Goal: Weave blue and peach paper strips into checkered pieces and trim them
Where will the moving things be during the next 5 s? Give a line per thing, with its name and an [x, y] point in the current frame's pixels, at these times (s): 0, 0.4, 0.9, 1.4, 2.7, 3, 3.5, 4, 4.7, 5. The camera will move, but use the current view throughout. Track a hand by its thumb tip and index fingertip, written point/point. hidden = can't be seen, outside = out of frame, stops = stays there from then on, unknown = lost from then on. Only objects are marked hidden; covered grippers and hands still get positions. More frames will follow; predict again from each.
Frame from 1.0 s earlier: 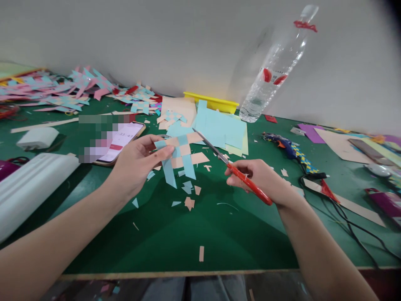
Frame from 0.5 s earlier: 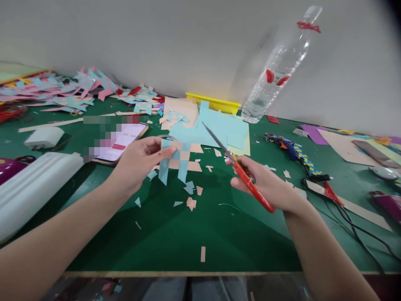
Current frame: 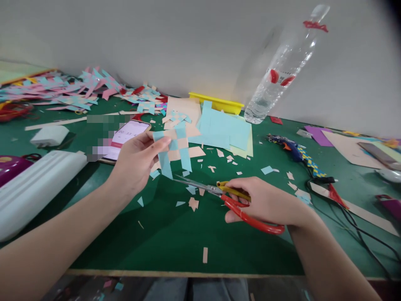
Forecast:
red and yellow handled scissors: [227, 195] [228, 193] [227, 195] [226, 196] [243, 149] [244, 153] [254, 150] [254, 153] [257, 154] [253, 150]
blue and peach woven paper piece: [175, 145] [180, 146] [182, 149] [183, 150] [188, 178] [187, 186] stops
left hand: [169, 139]/[165, 143] [174, 143]/[170, 142] [177, 145]/[172, 144] [178, 145]/[171, 145] [190, 163]/[189, 169] [192, 169]/[192, 170] [191, 172]/[193, 162] [181, 156]/[183, 153] [195, 197]/[197, 169] [193, 188]/[193, 172]
right hand: [225, 221]/[229, 205] [225, 218]/[226, 203] [225, 220]/[228, 208] [230, 223]/[242, 212] [244, 159]/[249, 157] [244, 161]/[250, 159] [253, 156]/[262, 152] [254, 158]/[265, 162] [256, 158]/[268, 161] [252, 156]/[262, 153]

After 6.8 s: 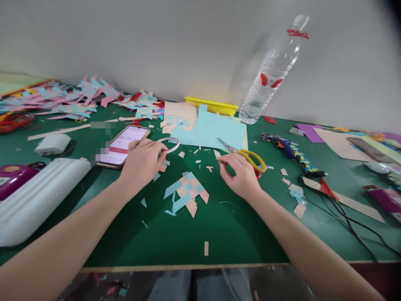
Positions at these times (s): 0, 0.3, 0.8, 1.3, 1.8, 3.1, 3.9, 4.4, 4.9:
thin white tape roll: [167, 145] [172, 139] [175, 144] [177, 148] [179, 149] [167, 142] [171, 151] stops
left hand: [166, 152]/[167, 154] [171, 148]/[172, 146] [178, 157]/[181, 149] [183, 163]/[185, 154] [186, 165]/[189, 158] [172, 150]/[174, 146] [189, 186]/[178, 175] [191, 192]/[174, 181] [188, 172]/[186, 173]
right hand: [223, 166]/[215, 162] [196, 169]/[186, 159] [189, 170]/[181, 148] [190, 168]/[186, 166] [191, 164]/[190, 164] [194, 164]/[190, 168] [197, 168]/[193, 162] [193, 173]/[191, 157] [194, 165]/[193, 152]

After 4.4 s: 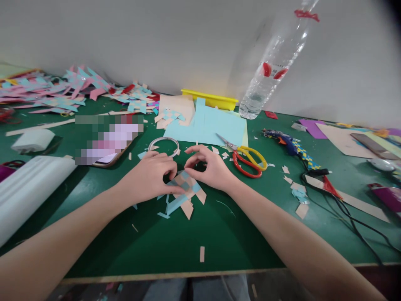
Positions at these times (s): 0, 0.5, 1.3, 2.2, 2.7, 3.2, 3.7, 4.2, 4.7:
blue and peach woven paper piece: [184, 187] [183, 182] [182, 178] [181, 178] [181, 179] [182, 178] [179, 182] stops
left hand: [186, 192]/[167, 181] [183, 171]/[181, 172] [181, 165]/[183, 162] [182, 166]/[185, 162] [183, 168]/[185, 166] [182, 167]/[184, 166] [183, 167]/[184, 166] [180, 165]/[181, 161] [181, 166]/[183, 161]
right hand: [188, 172]/[186, 154] [189, 164]/[188, 149] [188, 164]/[186, 166] [188, 163]/[184, 166] [186, 164]/[186, 166] [187, 165]/[190, 160] [185, 164]/[185, 168] [188, 160]/[186, 164] [187, 163]/[184, 167]

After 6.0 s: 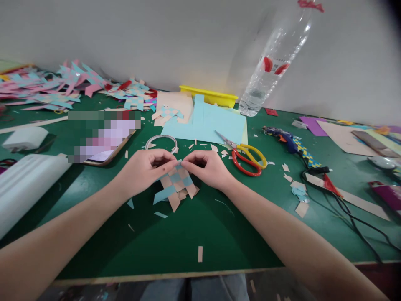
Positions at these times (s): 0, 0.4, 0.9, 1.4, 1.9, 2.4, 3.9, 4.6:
blue and peach woven paper piece: [175, 181] [177, 179] [175, 181] [176, 181] [176, 179] [176, 180] [177, 178] [179, 191]
left hand: [179, 162]/[177, 168] [182, 165]/[180, 169] [182, 166]/[180, 170] [180, 163]/[180, 167] [179, 163]/[181, 164] [179, 164]/[183, 160] [179, 164]/[181, 164] [186, 177]/[187, 180]
right hand: [182, 164]/[182, 167] [184, 162]/[185, 166] [185, 162]/[184, 168] [184, 163]/[186, 166] [186, 161]/[186, 158] [185, 164]/[179, 165] [191, 158]/[191, 160] [215, 142]/[211, 148]

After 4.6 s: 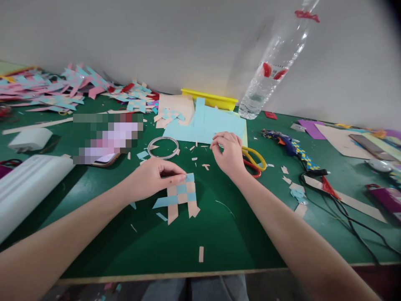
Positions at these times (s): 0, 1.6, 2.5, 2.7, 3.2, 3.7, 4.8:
right hand: [215, 145]/[212, 150] [203, 150]/[203, 155] [203, 150]/[203, 155] [203, 149]/[200, 153] [191, 159]/[184, 157] [195, 156]/[190, 155] [198, 154]/[196, 156]

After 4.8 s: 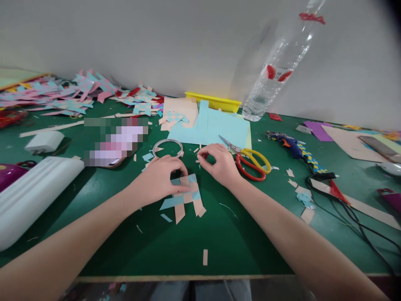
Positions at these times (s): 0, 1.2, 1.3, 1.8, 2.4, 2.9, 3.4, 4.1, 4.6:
blue and peach woven paper piece: [186, 192] [183, 171] [183, 171] [182, 171] [184, 173] [186, 179] [185, 180] stops
left hand: [193, 189]/[186, 180] [184, 158]/[183, 151] [184, 158]/[184, 152] [185, 159]/[185, 150] [185, 163]/[183, 154] [186, 168]/[186, 160] stops
right hand: [202, 156]/[200, 159] [192, 163]/[191, 164] [192, 164]/[191, 165] [192, 166]/[190, 168] [192, 163]/[190, 164] [191, 164]/[189, 166] [191, 164]/[190, 166] [190, 164]/[193, 163] [192, 164]/[188, 163]

